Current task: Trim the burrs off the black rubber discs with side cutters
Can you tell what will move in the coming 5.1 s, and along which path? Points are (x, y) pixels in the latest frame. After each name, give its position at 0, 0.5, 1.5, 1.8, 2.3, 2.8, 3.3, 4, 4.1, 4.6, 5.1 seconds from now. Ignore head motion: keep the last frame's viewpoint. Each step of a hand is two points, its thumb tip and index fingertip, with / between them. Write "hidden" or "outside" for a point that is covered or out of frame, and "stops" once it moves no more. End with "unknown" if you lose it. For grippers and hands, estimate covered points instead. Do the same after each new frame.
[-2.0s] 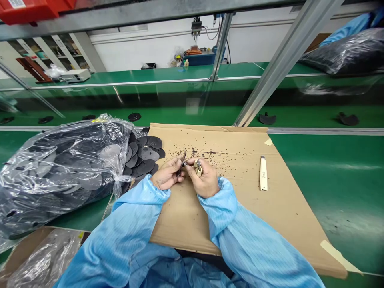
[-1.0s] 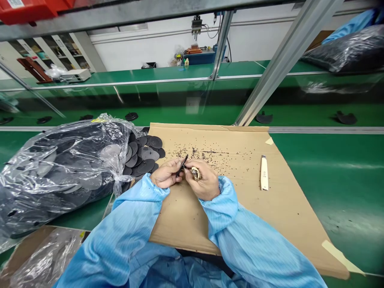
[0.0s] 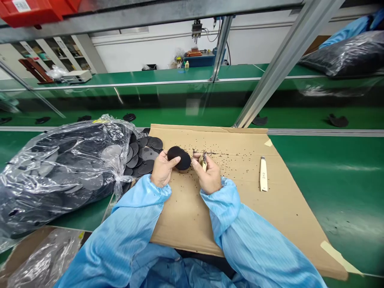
side cutters: (204, 162) (199, 162) (203, 159) (204, 159) (203, 158) (202, 159) (208, 158) (257, 134) (272, 124) (271, 115) (270, 109)
black rubber disc assembly: (179, 158) (184, 163) (172, 118) (162, 119) stops
black rubber disc: (155, 143) (155, 143) hidden hidden (156, 141) (170, 150) (191, 161) (189, 163) stops
curved black rubber piece: (260, 121) (260, 121) (260, 121) (260, 121) (260, 121) (260, 121) (260, 121) (260, 121) (260, 121) (260, 121) (225, 135)
left hand: (181, 157)/(173, 151) (183, 165)/(182, 164) (181, 131)/(182, 121) (170, 152)/(169, 146) (163, 156)/(164, 150) (173, 144)/(173, 144) (184, 152)/(184, 152) (188, 161)/(188, 158) (189, 161)/(189, 158) (191, 166)/(192, 161) (192, 167)/(192, 159)
right hand: (193, 161)/(194, 156) (194, 164)/(193, 157) (198, 160)/(199, 153) (198, 159)/(198, 153) (197, 159)/(197, 153) (196, 158)/(197, 151) (195, 158)/(197, 152) (242, 127)/(245, 126) (254, 121)/(259, 119) unknown

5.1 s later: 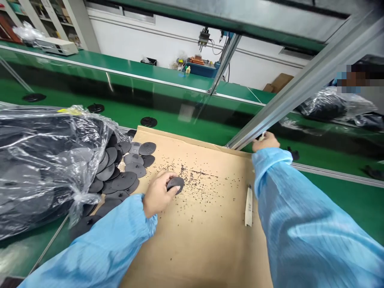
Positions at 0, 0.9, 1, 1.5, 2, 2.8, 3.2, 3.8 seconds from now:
side cutters: (262, 137) (195, 189) (196, 185) (188, 185) (188, 188) (192, 186) (179, 192) (174, 195)
curved black rubber piece: (209, 147) (170, 159) (168, 160) (168, 164) (168, 164) (169, 160) (159, 167) (160, 173)
left hand: (176, 187)/(178, 177) (168, 170)/(168, 167) (168, 170)/(168, 167) (169, 174)/(168, 172) (168, 175)/(166, 174) (170, 174)/(166, 163) (165, 173)/(168, 167) (170, 177)/(174, 173)
right hand: (257, 139)/(268, 134) (184, 186)/(190, 172) (187, 185)/(192, 172) (185, 186)/(185, 176) (188, 189)/(182, 178) (185, 188)/(185, 176) (177, 195)/(174, 181) (177, 200)/(171, 185)

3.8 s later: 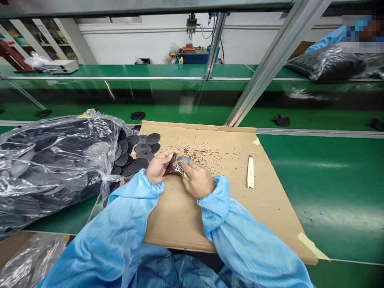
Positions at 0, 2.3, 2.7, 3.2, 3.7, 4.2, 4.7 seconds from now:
side cutters: (181, 171) (162, 130) (202, 161) (195, 162) (201, 157) (201, 157) (192, 165)
curved black rubber piece: (170, 164) (182, 155) (183, 151) (177, 156) (182, 160) stops
black rubber disc: hidden (167, 132) (195, 152) (182, 154) (185, 159) (185, 159) (182, 158)
left hand: (174, 154)/(178, 152) (174, 149)/(175, 152) (180, 159)/(179, 151) (179, 155)/(179, 150) (183, 161)/(186, 155) (184, 164)/(186, 154) (178, 156)/(182, 156)
right hand: (184, 174)/(177, 163) (157, 133)/(155, 127) (194, 159)/(194, 153) (191, 161)/(187, 154) (186, 158)/(190, 154) (185, 158)/(192, 156) (185, 163)/(183, 160)

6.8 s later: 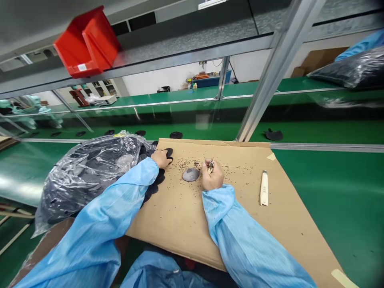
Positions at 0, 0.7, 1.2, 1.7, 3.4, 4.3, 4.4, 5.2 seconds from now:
side cutters: (211, 166) (210, 166) (206, 165) (203, 171) (300, 135) (202, 173) (201, 173) (199, 176)
black rubber disc: (168, 152) (167, 149) (177, 162) (171, 163) (175, 167) (167, 166) stops
curved black rubber piece: (274, 135) (274, 135) (274, 135) (274, 135) (282, 130) (183, 168) stops
left hand: (173, 160)/(169, 154) (177, 144)/(169, 149) (186, 161)/(184, 161) (179, 162)/(176, 164) (183, 169)/(180, 165) (183, 165)/(182, 162) stops
right hand: (204, 163)/(205, 161) (201, 162)/(203, 157) (199, 165)/(201, 161) (197, 169)/(198, 166) (286, 135)/(292, 132) (198, 172)/(196, 167) (198, 173)/(196, 168) (198, 175)/(194, 170)

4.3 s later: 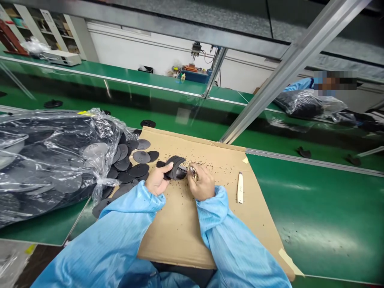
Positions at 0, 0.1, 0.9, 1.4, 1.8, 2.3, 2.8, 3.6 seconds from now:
side cutters: (193, 173) (192, 173) (189, 175) (193, 173) (200, 174) (203, 174) (185, 176) (182, 177)
curved black rubber piece: (175, 166) (172, 165) (172, 166) (172, 163) (182, 176) (187, 167) (171, 174) (174, 174)
left hand: (174, 163)/(173, 158) (171, 162)/(169, 158) (171, 162)/(171, 159) (170, 161)/(167, 155) (185, 175)/(182, 168) (179, 164)/(179, 166) (170, 158)/(177, 165) (175, 159)/(177, 166)
right hand: (190, 172)/(188, 166) (190, 172)/(187, 167) (188, 174)/(184, 168) (187, 173)/(185, 168) (190, 173)/(190, 167) (193, 171)/(195, 173) (184, 177)/(182, 170) (185, 180)/(181, 171)

